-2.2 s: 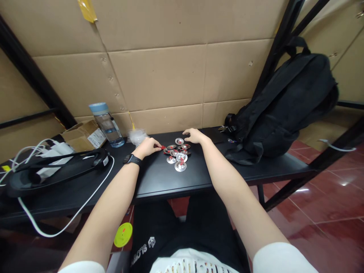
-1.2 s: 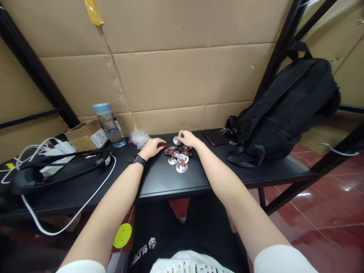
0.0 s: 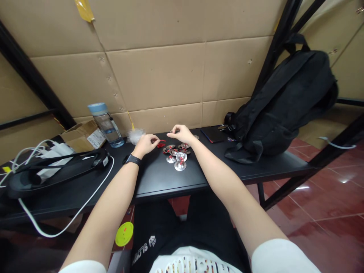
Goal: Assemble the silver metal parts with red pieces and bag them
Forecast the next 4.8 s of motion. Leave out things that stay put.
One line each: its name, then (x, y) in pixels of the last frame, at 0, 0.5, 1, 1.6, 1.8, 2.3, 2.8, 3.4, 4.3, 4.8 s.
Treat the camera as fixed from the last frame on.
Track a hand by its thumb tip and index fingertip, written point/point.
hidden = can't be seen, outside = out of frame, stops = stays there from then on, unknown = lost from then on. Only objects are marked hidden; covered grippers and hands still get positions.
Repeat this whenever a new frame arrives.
silver metal disc: (173, 133) (193, 138) hidden hidden hidden hidden hidden hidden hidden hidden
silver metal disc: hidden hidden hidden hidden hidden hidden (171, 147) (173, 142) (168, 142) (173, 140)
left hand: (159, 141)/(160, 143) (153, 142)/(157, 141) (155, 143)/(157, 144) (153, 142)/(155, 142) (153, 141)/(155, 142) (163, 146)/(163, 143) (161, 147)/(163, 147) (161, 147)/(161, 146) (166, 144)/(167, 144) (159, 139)/(159, 140)
right hand: (168, 135)/(175, 135) (189, 139)/(193, 135) (190, 142)/(191, 138) (191, 140)/(194, 136) (191, 140)/(194, 136) (192, 139)/(194, 134) (175, 151)/(170, 147) (177, 141)/(175, 142) (168, 143)/(167, 142) (171, 144)/(170, 144)

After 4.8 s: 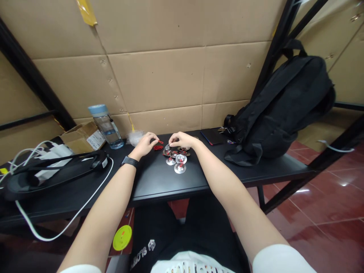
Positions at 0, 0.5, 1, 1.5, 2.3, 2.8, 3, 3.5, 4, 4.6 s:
silver metal disc: (173, 142) (185, 141) (193, 140) (194, 139) (194, 139) (194, 139) (194, 139) (194, 139) hidden hidden
silver metal disc: hidden (185, 148) (185, 148) (185, 148) (170, 139) (166, 136) (166, 136) (170, 136) hidden hidden
left hand: (158, 141)/(158, 142) (155, 144)/(155, 145) (156, 145)/(156, 146) (157, 145)/(158, 144) (165, 142)/(165, 143) (166, 137)/(164, 138) (165, 136)/(163, 138) (162, 141)/(159, 142) (158, 147)/(159, 147) (158, 147)/(159, 146)

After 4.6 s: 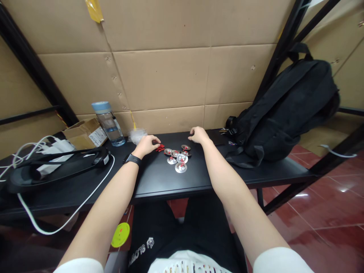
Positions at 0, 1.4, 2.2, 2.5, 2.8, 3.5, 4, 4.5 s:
silver metal disc: (185, 147) (171, 138) (165, 137) (168, 137) (179, 134) (194, 137) hidden hidden
small red piece: hidden hidden hidden (164, 135) (164, 143) hidden hidden hidden
left hand: (160, 145)/(161, 145) (164, 141)/(165, 140) (163, 135)/(162, 135) (164, 136)/(165, 135) (162, 143)/(162, 144) (162, 148)/(163, 146) (170, 154)/(173, 154) (165, 143)/(166, 145)
right hand: (189, 140)/(190, 136) (173, 136)/(174, 136) (163, 136)/(164, 133) (164, 132)/(166, 133) (173, 133)/(175, 132) (193, 140)/(192, 134) (193, 142)/(193, 138) (174, 140)/(172, 136)

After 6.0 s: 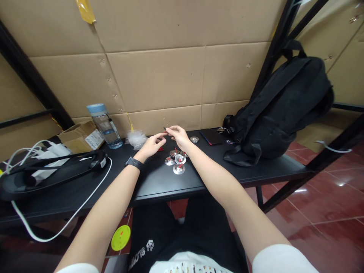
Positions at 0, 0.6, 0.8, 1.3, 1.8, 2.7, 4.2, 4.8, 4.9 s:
silver metal disc: (167, 132) (168, 133) (167, 135) (166, 134) (192, 138) hidden hidden hidden hidden
silver metal disc: hidden hidden hidden hidden (174, 152) (174, 152) (165, 140) (191, 138) (192, 139)
left hand: (166, 141)/(168, 135) (165, 143)/(166, 132) (164, 138)/(162, 140) (163, 138)/(163, 140) (156, 147)/(156, 147) (158, 144)/(161, 143) (164, 140)/(164, 141) (154, 146)/(153, 147) (155, 147)/(154, 149)
right hand: (166, 130)/(170, 130) (164, 135)/(169, 130) (163, 135)/(168, 132) (164, 139)/(167, 130) (191, 140)/(191, 135) unknown

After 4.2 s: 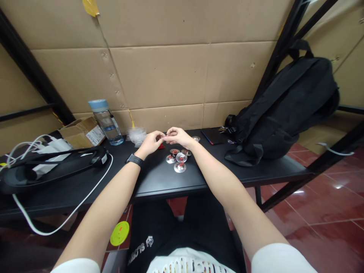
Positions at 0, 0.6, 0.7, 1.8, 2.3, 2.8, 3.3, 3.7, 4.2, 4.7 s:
silver metal disc: (167, 138) (192, 136) (193, 138) hidden hidden hidden hidden hidden hidden hidden
silver metal disc: (185, 152) (185, 152) (185, 152) (171, 140) (165, 136) (172, 134) (194, 138) (194, 139) hidden hidden
silver metal disc: (175, 152) (175, 152) (175, 152) (175, 152) (175, 152) (175, 152) (175, 152) (175, 152) (173, 150) (169, 137)
small red piece: hidden hidden hidden hidden (163, 136) (162, 140) (157, 145) hidden hidden hidden
small red piece: hidden hidden hidden hidden hidden (174, 151) (174, 151) (174, 151) (172, 149) (167, 145)
left hand: (165, 138)/(165, 138) (155, 144)/(154, 145) (155, 145)/(155, 146) (166, 143)/(167, 143) (164, 139)/(163, 141) (158, 141)/(159, 142) (155, 146)/(155, 146) (155, 145)/(156, 143) (161, 142)/(162, 143) (170, 140)/(171, 138)
right hand: (162, 139)/(168, 135) (190, 139)/(191, 134) (191, 140)/(193, 136) (173, 140)/(174, 140) (163, 138)/(166, 135) (171, 139)/(170, 134) (192, 138)/(193, 135) (193, 141)/(194, 137) (174, 153)/(171, 150) (166, 130)/(173, 134)

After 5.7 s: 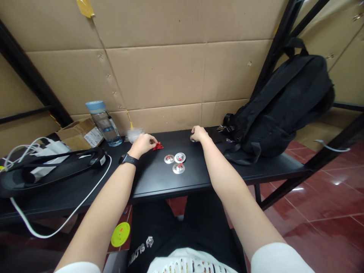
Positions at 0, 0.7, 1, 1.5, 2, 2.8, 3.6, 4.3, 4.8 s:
silver metal disc: (169, 159) (168, 159) (164, 143) (164, 138) (182, 132) (193, 138) hidden hidden hidden
silver metal disc: (180, 158) (180, 158) (180, 158) (180, 158) (180, 158) (180, 158) (169, 142) (183, 132) (192, 138)
small red piece: (169, 159) (168, 156) (165, 153) (161, 147) (157, 142) hidden hidden hidden hidden
small red piece: hidden hidden hidden (180, 159) (180, 159) (180, 159) (167, 149) (157, 141) (157, 144)
left hand: (154, 145)/(157, 146) (156, 143)/(158, 144) (158, 142)/(161, 142) (160, 138)/(163, 136) (153, 144)/(153, 144) (156, 143)/(154, 146) (168, 144)/(168, 142) (154, 144)/(154, 144) (154, 145)/(154, 146)
right hand: (193, 140)/(191, 134) (170, 160)/(168, 158) (165, 140)/(165, 141) (160, 134)/(165, 136) (179, 136)/(180, 131) (191, 142)/(191, 137) (166, 142)/(170, 141) (179, 135)/(182, 131) (190, 141)/(193, 137)

